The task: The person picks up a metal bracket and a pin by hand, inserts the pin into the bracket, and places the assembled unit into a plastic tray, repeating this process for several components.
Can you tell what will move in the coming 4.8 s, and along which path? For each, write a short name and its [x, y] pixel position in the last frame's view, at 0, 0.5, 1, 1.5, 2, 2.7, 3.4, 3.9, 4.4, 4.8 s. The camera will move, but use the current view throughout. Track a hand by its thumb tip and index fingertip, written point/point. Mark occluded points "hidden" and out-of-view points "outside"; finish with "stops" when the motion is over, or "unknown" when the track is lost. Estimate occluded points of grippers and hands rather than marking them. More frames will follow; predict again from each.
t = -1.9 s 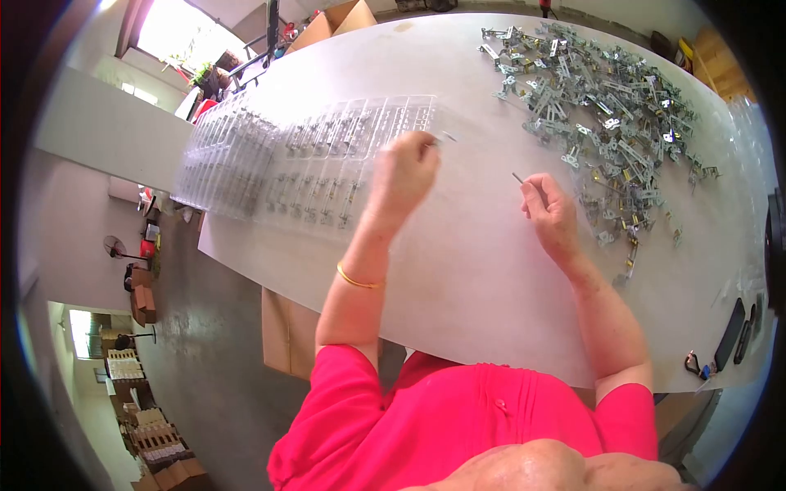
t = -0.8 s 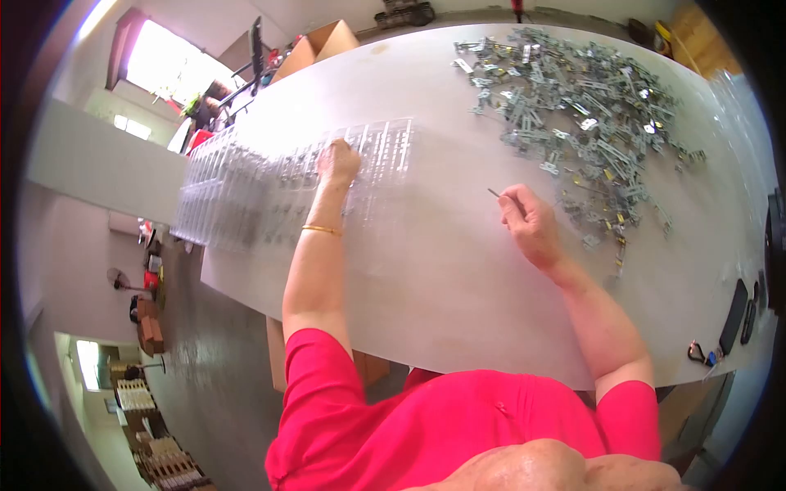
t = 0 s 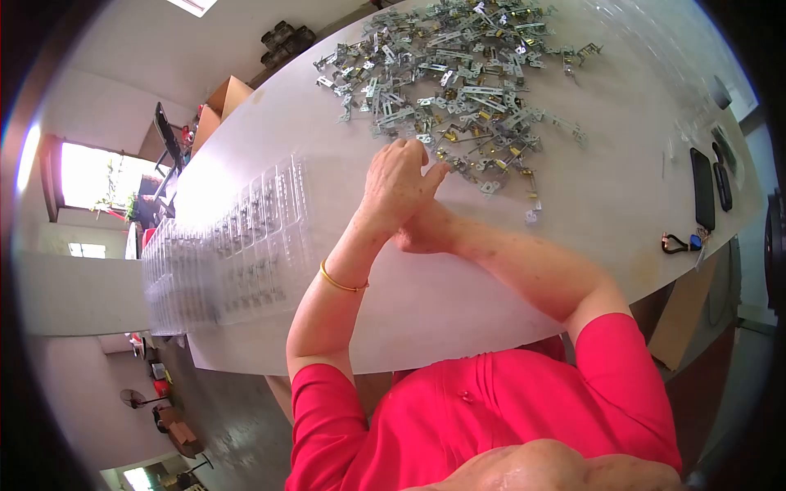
thin metal pin: [372, 210] [373, 221] [374, 232] [373, 188] [386, 191] [357, 187] [359, 193] stops
metal bracket: [447, 160] [437, 148] [345, 183] [360, 210] [360, 202] [343, 200] [351, 206] [364, 210] [347, 198] [349, 198]
left hand: [440, 164]/[419, 162] [424, 147]/[414, 149] [344, 211]/[340, 222] [362, 212]/[348, 220] [369, 210]/[356, 210] [350, 205]/[345, 198] [361, 213]/[348, 200] [368, 217]/[358, 202] [350, 206]/[348, 199] [355, 209]/[343, 199]
right hand: [387, 224]/[383, 224] [380, 224]/[377, 219] [384, 232]/[384, 232] [381, 193]/[382, 199] [389, 198]/[392, 201] [364, 192]/[366, 190] [370, 194]/[367, 187] [367, 194]/[369, 189] [367, 197]/[370, 197] [371, 197]/[375, 195]

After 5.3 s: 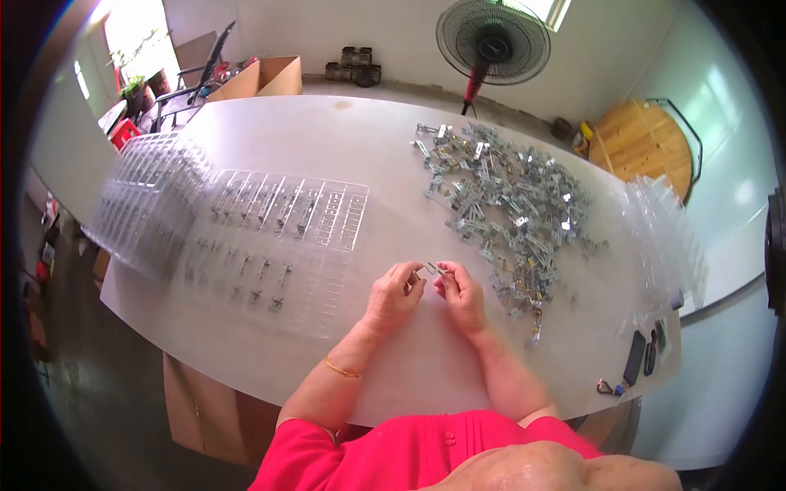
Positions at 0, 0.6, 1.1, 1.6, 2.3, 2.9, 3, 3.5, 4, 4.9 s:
thin metal pin: [434, 268] [448, 273] [465, 260] [445, 283] [454, 273] [453, 270] [449, 261] [427, 263] [426, 264] [430, 272]
metal bracket: [421, 273] [442, 283] [443, 286] [435, 287] [438, 267] [413, 270] [410, 272] [416, 268] [418, 266] [427, 279]
left hand: [420, 282]/[419, 266] [430, 291]/[432, 281] [437, 298]/[435, 285] [438, 294]/[435, 289] [423, 269]/[433, 254] [406, 262]/[420, 276] [404, 260]/[416, 277] [408, 261]/[419, 280] [409, 261]/[417, 280] [430, 279]/[425, 290]
right hand: [443, 276]/[440, 265] [456, 273]/[446, 272] [465, 262]/[460, 262] [453, 284]/[450, 283] [464, 271]/[462, 268] [456, 273]/[450, 273] [453, 266]/[448, 264] [433, 267]/[433, 263] [434, 269]/[434, 266] [436, 277]/[438, 273]

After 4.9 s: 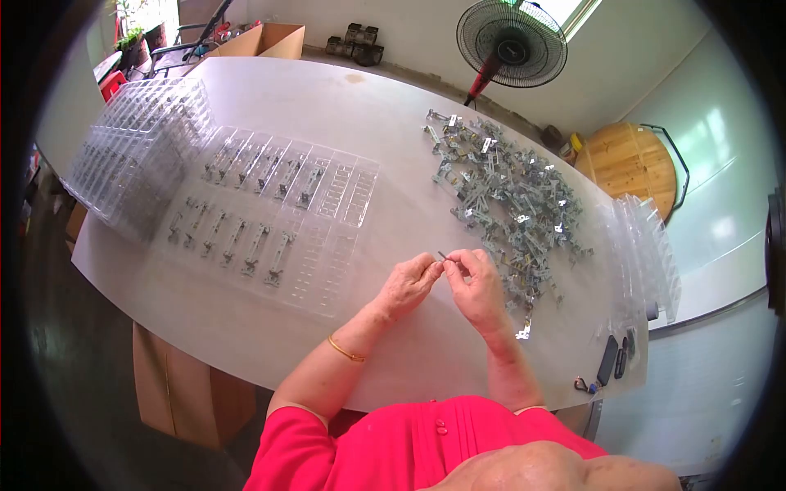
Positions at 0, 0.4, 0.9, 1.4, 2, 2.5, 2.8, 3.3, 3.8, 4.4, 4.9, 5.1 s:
thin metal pin: [443, 257] [463, 240] [447, 249] [447, 252] [451, 260] [454, 252] [459, 253] [476, 240] [451, 248] [447, 256] [468, 245] [471, 253]
metal bracket: [438, 264] [434, 250] [432, 248] [443, 260] [446, 272] [445, 263] [452, 263] [452, 252] [435, 234] [445, 251] [457, 266] [458, 268]
left hand: [441, 264]/[432, 274] [427, 246]/[429, 267] [422, 243]/[430, 264] [436, 253]/[437, 272] [450, 277]/[437, 279] [448, 271]/[436, 271] [448, 270]/[442, 266] [446, 265]/[447, 270] [436, 255]/[436, 249] [440, 269]/[436, 256] [449, 276]/[453, 277] [451, 280]/[452, 275]
right hand: [449, 263]/[451, 259] [466, 249]/[467, 248] [452, 256]/[454, 256] [456, 259]/[455, 255] [453, 265]/[449, 266] [454, 257]/[450, 257] [464, 253]/[458, 252] [479, 245]/[478, 242] [463, 254]/[463, 247] [458, 257]/[461, 258] [475, 249]/[470, 250] [476, 253]/[472, 254]

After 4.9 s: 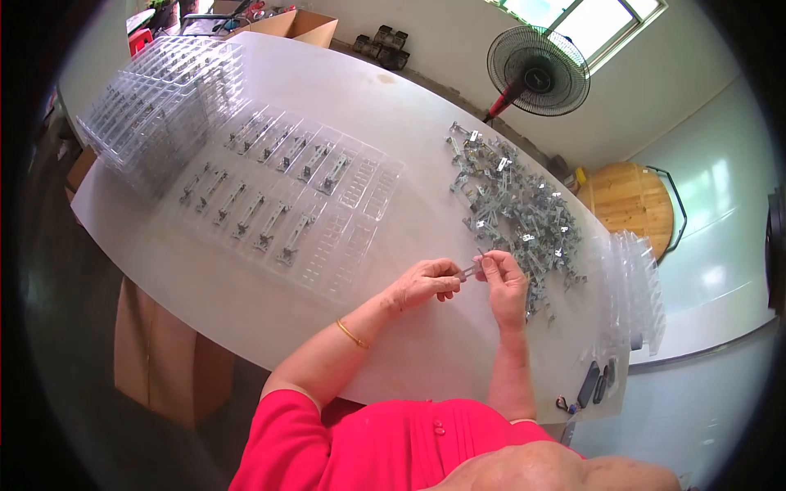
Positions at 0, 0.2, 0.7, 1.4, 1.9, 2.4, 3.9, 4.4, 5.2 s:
thin metal pin: [481, 253] [483, 261] [500, 267] [436, 293] [435, 295] [435, 296] hidden [412, 304] hidden
metal bracket: [468, 271] [468, 273] [469, 255] [325, 232] [327, 232] [323, 239] hidden hidden hidden
left hand: [460, 279]/[461, 281] [460, 284]/[460, 279] [460, 268]/[453, 262] [332, 241]/[324, 243] [330, 246]/[318, 245] [328, 246]/[316, 241] [532, 316]/[533, 316] [523, 313]/[523, 307] [541, 298]/[534, 298]
right hand: [487, 257]/[482, 258] [487, 261]/[483, 262] [497, 275]/[495, 270] [443, 299]/[445, 299] [443, 301]/[446, 300] [445, 301]/[447, 301] [412, 322]/[420, 317] [409, 321]/[415, 310] [433, 325]/[434, 313]

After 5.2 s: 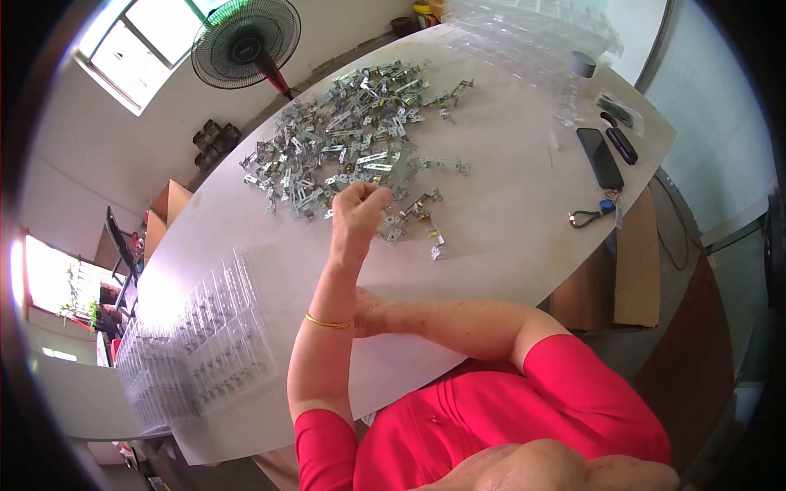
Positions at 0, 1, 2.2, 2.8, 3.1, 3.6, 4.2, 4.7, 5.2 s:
thin metal pin: hidden [315, 276] [318, 268] [315, 268] [315, 270] [320, 255] [318, 269] [316, 270] [326, 258]
metal bracket: [382, 196] [307, 268] [311, 272] [314, 274] [318, 277] [305, 273] [307, 274] [322, 280] [329, 284]
left hand: [383, 194]/[384, 199] [296, 278]/[302, 280] [302, 272]/[316, 275] [313, 275]/[316, 274] [316, 276]/[319, 275] [294, 275]/[308, 275] [297, 275]/[308, 275] [314, 281]/[320, 283] [322, 291]/[332, 297]
right hand: [324, 332]/[321, 321] [321, 287]/[325, 289] [324, 272]/[327, 272] [324, 273]/[324, 264] [324, 274]/[324, 271] [324, 264]/[327, 264] [324, 272]/[329, 274] stops

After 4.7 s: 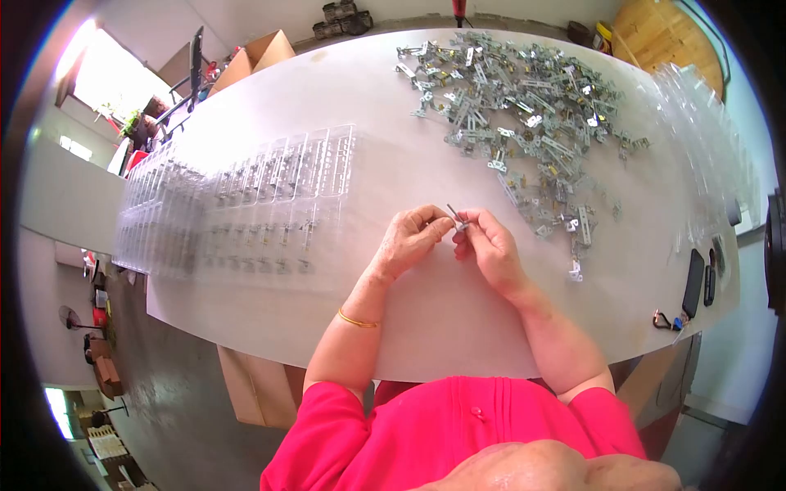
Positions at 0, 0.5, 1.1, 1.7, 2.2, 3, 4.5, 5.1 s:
thin metal pin: [453, 211] [479, 208] [470, 214] [467, 214] [458, 215] stops
metal bracket: [454, 226] [465, 236] [442, 227] [431, 203] [444, 213] [445, 214] [446, 213] [453, 223]
left hand: [449, 222]/[449, 227] [458, 240]/[457, 250] [424, 198]/[453, 221] [424, 197]/[438, 192] [442, 210]/[445, 214] [439, 207]/[445, 221] [438, 208]/[446, 219] [451, 225]/[450, 228]

